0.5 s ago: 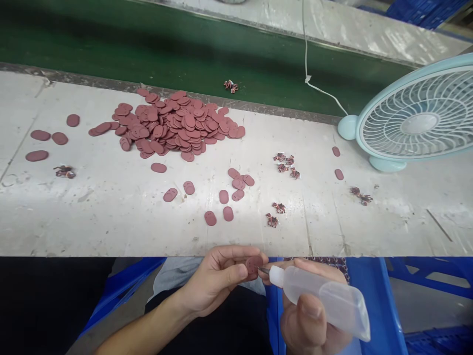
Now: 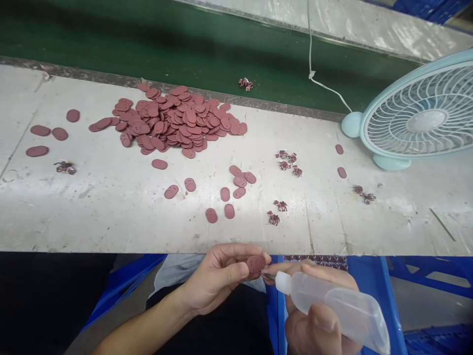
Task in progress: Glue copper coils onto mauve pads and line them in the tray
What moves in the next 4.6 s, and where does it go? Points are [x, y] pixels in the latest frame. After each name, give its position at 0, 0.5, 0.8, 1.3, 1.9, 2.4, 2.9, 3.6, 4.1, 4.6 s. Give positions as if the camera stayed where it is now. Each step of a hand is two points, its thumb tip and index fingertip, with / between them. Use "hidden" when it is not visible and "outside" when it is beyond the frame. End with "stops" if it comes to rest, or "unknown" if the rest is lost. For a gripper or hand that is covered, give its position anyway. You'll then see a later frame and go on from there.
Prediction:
translucent glue bottle: [333, 306] [336, 238] [337, 219] [351, 217] stops
mauve oval pad: [254, 265] [255, 264] [247, 256] [231, 238] [230, 246] [229, 241] [246, 252] [263, 267] [269, 272] [267, 268]
small copper coil: [281, 206] [281, 206] [281, 206] [281, 206] [281, 206] [281, 206] [277, 256] [266, 263] [269, 268] [267, 264]
small bunch of copper coils: [245, 85] [245, 85] [245, 85] [245, 85] [295, 81] [284, 150] stops
left hand: [249, 267]/[260, 251] [251, 267]/[261, 250] [242, 258]/[251, 243] [226, 239]/[234, 228] [224, 248]/[237, 234] [226, 241]/[233, 229] [243, 258]/[247, 241] [257, 273]/[255, 273] [263, 279]/[264, 281] [260, 275]/[263, 277]

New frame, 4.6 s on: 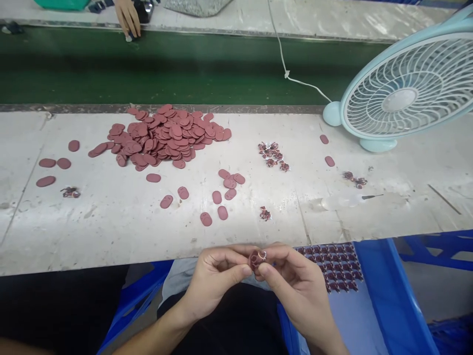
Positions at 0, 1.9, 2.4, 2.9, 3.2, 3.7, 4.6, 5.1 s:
translucent glue bottle: [336, 202] [336, 202] [336, 202] [336, 202] [331, 205] [313, 280] [307, 284] [321, 287]
mauve oval pad: [256, 260] [367, 295] [366, 291] hidden hidden hidden hidden hidden
mauve oval pad: [206, 219] hidden hidden [215, 244] [241, 257] [251, 258] stops
small copper coil: [259, 257] [368, 293] [367, 289] hidden hidden hidden hidden hidden
right hand: [261, 267]/[259, 259] [366, 287]/[370, 285] [366, 283]/[370, 281] [396, 245]/[357, 229] [364, 198]/[345, 192] [292, 275]/[298, 253] [278, 276]/[287, 255] [264, 307]/[274, 317]

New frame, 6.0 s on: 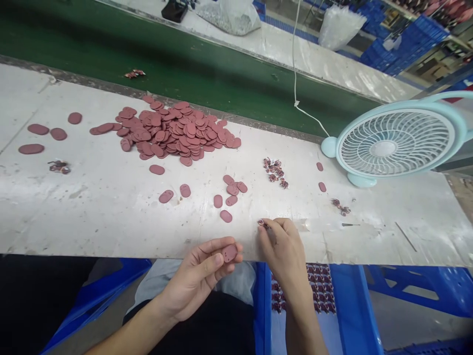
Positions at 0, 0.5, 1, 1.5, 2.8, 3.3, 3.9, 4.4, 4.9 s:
mauve oval pad: [229, 253] [237, 260] [242, 263] [247, 260] [273, 329] [267, 320] hidden hidden hidden
mauve oval pad: [226, 216] [226, 216] [226, 216] [226, 216] hidden hidden [220, 233] stops
small copper coil: [264, 226] [251, 265] [246, 262] [251, 259] [270, 327] [264, 317] hidden hidden hidden
small bunch of copper coils: [135, 74] [135, 74] [135, 74] [135, 74] [135, 74] [135, 74] [135, 74] [244, 83] [263, 102]
left hand: [225, 254]/[232, 241] [235, 262]/[235, 252] [239, 269]/[236, 269] [243, 265]/[243, 268] unknown
right hand: [262, 227]/[260, 219] [252, 275]/[252, 263] [247, 275]/[247, 263] [251, 267]/[252, 261] [274, 332]/[272, 328] [266, 323]/[263, 318] [316, 311]/[311, 300] [235, 95]/[239, 88] [256, 120]/[259, 116]

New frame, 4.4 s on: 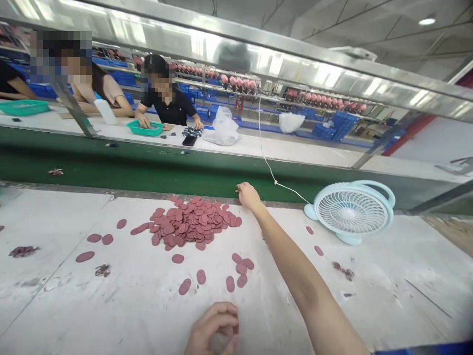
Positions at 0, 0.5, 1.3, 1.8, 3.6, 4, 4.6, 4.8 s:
translucent glue bottle: [328, 298] [328, 298] [328, 298] [328, 298] hidden hidden outside [329, 312]
mauve oval pad: [236, 326] [232, 324] [230, 316] [248, 348] outside outside outside outside
small bunch of copper coils: [239, 189] [252, 198] hidden hidden hidden hidden hidden hidden
pile of copper coils: [275, 243] [275, 243] [275, 270] [281, 278] stops
left hand: [236, 335]/[239, 327] [234, 334]/[237, 325] [221, 326]/[227, 313] [241, 344]/[242, 333] outside outside outside outside/[265, 354]
right hand: [233, 193]/[235, 188] [250, 204]/[251, 199] [269, 282]/[270, 262] [346, 299]/[322, 280] unknown

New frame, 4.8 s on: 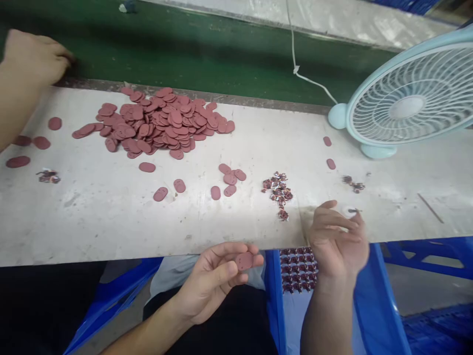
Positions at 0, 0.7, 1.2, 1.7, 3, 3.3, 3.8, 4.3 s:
translucent glue bottle: [325, 217] [337, 206] stops
mauve oval pad: [243, 261] [234, 254] [254, 263] [256, 263] [325, 311] [292, 326] [285, 312] [336, 331]
small copper coil: [282, 214] [285, 227] [259, 260] [260, 262] [323, 310] [291, 325] [285, 311] [336, 330]
left hand: [240, 264]/[246, 250] [231, 255]/[235, 241] [248, 274]/[247, 256] [248, 271]/[248, 271] [218, 204]/[224, 191] unknown
right hand: [353, 212]/[338, 199] [284, 231]/[283, 227] [258, 270]/[254, 263] [261, 272]/[260, 269] [325, 322]/[320, 315] [292, 333]/[286, 327] [281, 315]/[278, 310] [364, 288]/[331, 279]

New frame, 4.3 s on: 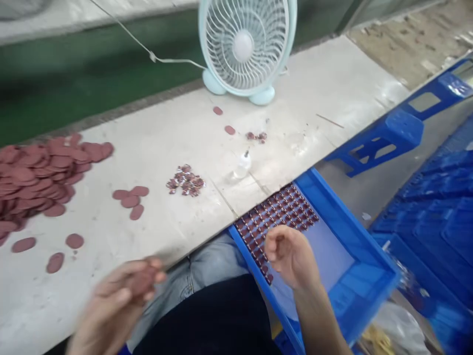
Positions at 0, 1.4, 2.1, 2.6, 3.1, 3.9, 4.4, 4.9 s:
translucent glue bottle: [241, 168] [223, 249] hidden hidden hidden [187, 178] stops
mauve oval pad: hidden [158, 272] [161, 276] [160, 276] [157, 278] [134, 280] [133, 282] [130, 283]
pile of copper coils: [186, 181] [186, 181] [186, 181] [186, 181] [186, 181] [175, 181] [187, 209] [187, 209]
right hand: [281, 226]/[262, 233] [203, 257]/[195, 241] unknown

